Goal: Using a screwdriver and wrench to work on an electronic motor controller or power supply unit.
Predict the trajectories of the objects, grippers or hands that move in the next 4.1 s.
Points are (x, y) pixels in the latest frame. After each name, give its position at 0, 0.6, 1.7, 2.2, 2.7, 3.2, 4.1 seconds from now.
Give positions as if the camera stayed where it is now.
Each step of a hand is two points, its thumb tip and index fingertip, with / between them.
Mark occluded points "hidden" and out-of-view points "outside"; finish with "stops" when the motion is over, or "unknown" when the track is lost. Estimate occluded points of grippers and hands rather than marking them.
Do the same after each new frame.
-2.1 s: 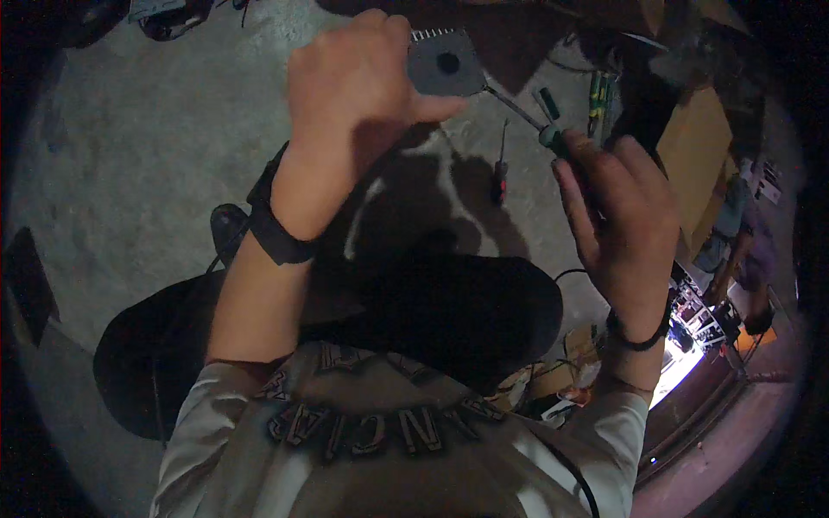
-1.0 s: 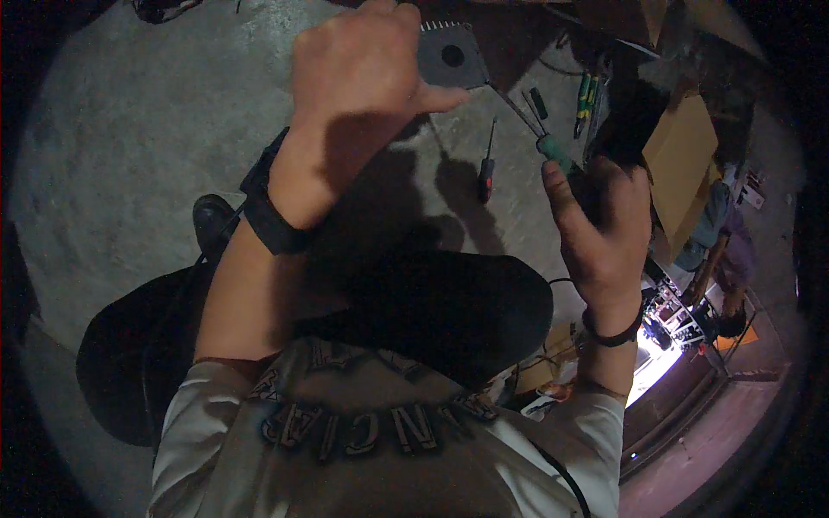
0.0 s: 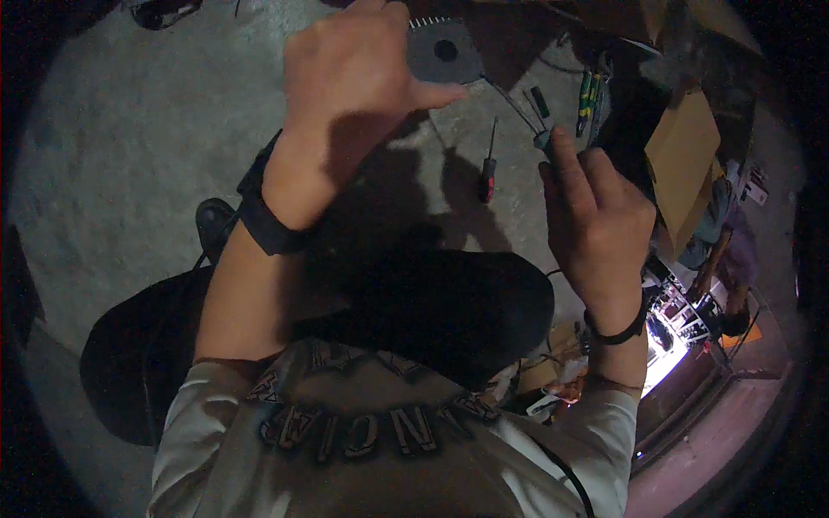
finned metal motor controller with wires: (421, 56) (433, 66) (437, 96) (437, 95) (435, 93) (443, 94) (458, 75)
green-handled screwdriver: (544, 139) (576, 140) (564, 108) (552, 103) (546, 92) (543, 90) (563, 70)
left hand: (459, 88)/(392, 36) (449, 101)/(404, 54) (450, 125)/(413, 78) (459, 128)/(413, 79) (459, 130)/(415, 75) (468, 134)/(433, 70) (473, 115)/(440, 56)
right hand: (554, 172)/(557, 134) (583, 171)/(591, 140) (577, 127)/(581, 103) (570, 120)/(572, 100) (562, 104)/(569, 91) (557, 93)/(570, 76) (595, 112)/(565, 78)

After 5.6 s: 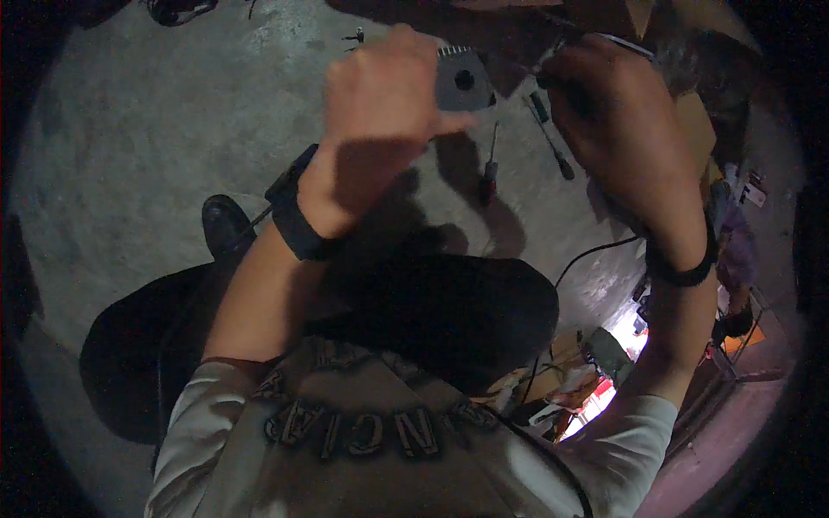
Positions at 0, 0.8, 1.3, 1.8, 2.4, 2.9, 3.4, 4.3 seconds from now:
finned metal motor controller with wires: (442, 83) (409, 71) (391, 75) (367, 61) (369, 59) (356, 63) (340, 68) (371, 78)
green-handled screwdriver: (547, 79) (536, 76) (508, 114) (492, 137) (515, 141) stops
left hand: (452, 115)/(418, 69) (384, 118)/(352, 45) (367, 73)/(340, 31) (337, 31)/(314, 26) (332, 19)/(312, 13) outside/(296, 9) (258, 34)/(278, 51) (324, 62)/(350, 75)
right hand: (570, 97)/(566, 74) (545, 88)/(545, 67) (500, 113)/(507, 103) (480, 135)/(490, 123) (392, 128)/(426, 85) (408, 119)/(414, 88) (431, 101)/(430, 75) (463, 94)/(461, 55)

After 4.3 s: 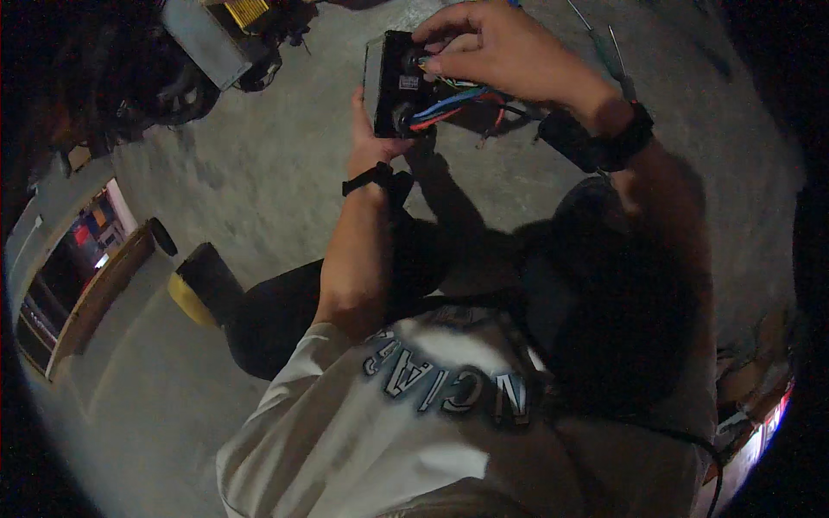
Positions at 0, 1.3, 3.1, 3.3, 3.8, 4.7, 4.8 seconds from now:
finned metal motor controller with wires: (395, 84) (329, 103) (366, 110) (366, 97) (340, 98) (328, 99) (330, 94)
left hand: (371, 85)/(411, 78) (286, 108)/(304, 97) (268, 125)/(282, 127) (264, 117)/(277, 116) (237, 116)/(262, 90) (224, 136)/(236, 124) (228, 124)/(243, 111)
right hand: (433, 66)/(418, 31) (308, 89)/(323, 63) (385, 12)/outside (389, 38)/(396, 20) (352, 108)/(381, 107) (345, 91)/(368, 88) (346, 89)/(369, 87)

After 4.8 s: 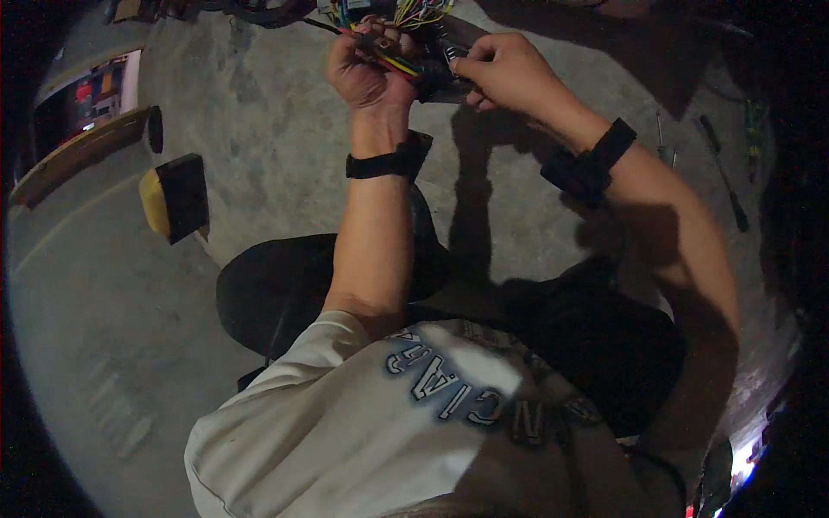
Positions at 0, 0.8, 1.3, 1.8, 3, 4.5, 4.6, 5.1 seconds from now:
finned metal motor controller with wires: (437, 61) (461, 60) (481, 58) (475, 59) (475, 48) (491, 34) (503, 35) (485, 25)
large silver adjustable wrench: hidden hidden hidden hidden (759, 133) (632, 102) (644, 122) (580, 82)
left hand: (338, 32)/(359, 29) (389, 17)/(399, 15) (426, 5)/(430, 9) outside/(424, 7) outside/(425, 2) outside outside outside
right hand: (448, 65)/(464, 74) (651, 135)/(648, 138) (700, 201)/(695, 203) (655, 188)/(665, 190) (751, 159)/(753, 157) (627, 147)/(622, 153) (629, 155)/(621, 161) (591, 69)/(605, 108)

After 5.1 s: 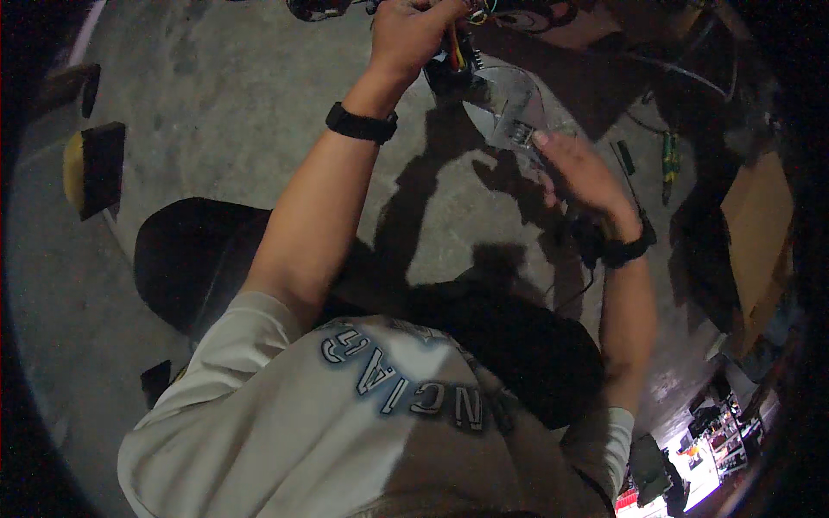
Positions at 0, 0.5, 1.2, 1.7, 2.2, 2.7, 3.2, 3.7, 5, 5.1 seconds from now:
finned metal motor controller with wires: (453, 67) (456, 68) (466, 72) (461, 67) (462, 65) (465, 71) (471, 68) (470, 64) stops
large silver adjustable wrench: (525, 137) (529, 109) (521, 100) (517, 95) (514, 103) (498, 119) (514, 119) (513, 115) (540, 69) (538, 66)
left hand: (457, 6)/(451, 25) (452, 7)/(445, 28) (457, 6)/(447, 25) outside/(436, 19) outside/(429, 18) outside/(444, 11) outside/(459, 6) outside/(451, 2) outside/(434, 4) (427, 1)/(434, 5)
right hand: (539, 129)/(541, 163) (537, 95)/(550, 137) (515, 95)/(532, 118) (510, 89)/(531, 120) (504, 94)/(526, 128) (490, 122)/(503, 152) (510, 109)/(519, 150) (506, 111)/(518, 145) (534, 64)/(559, 91) (532, 59)/(560, 85)

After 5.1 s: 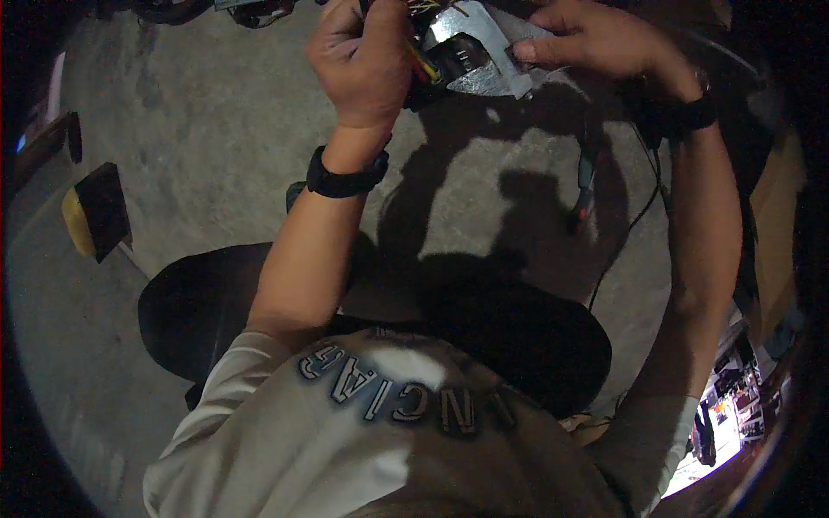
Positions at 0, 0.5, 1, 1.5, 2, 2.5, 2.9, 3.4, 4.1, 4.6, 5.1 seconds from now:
finned metal motor controller with wires: (443, 61) (442, 60) (439, 61) (439, 61) (430, 67) (431, 67) (430, 70) (428, 70) (443, 64) stops
large silver adjustable wrench: (525, 53) (517, 52) (513, 47) (516, 47) (499, 56) (502, 81) (483, 114) (492, 111) (542, 91) (531, 77) (524, 80)
left hand: (370, 2)/(381, 2) (372, 2)/outside (368, 2)/outside outside outside outside outside outside outside outside outside
right hand: (515, 51)/(555, 71) (508, 56)/(549, 60) (504, 47)/(537, 63) (510, 45)/(532, 65) (487, 58)/(525, 72) (493, 93)/(526, 101) (469, 115)/(497, 142) (482, 114)/(502, 130) (533, 92)/(553, 105) (521, 83)/(546, 104) (515, 81)/(537, 97)

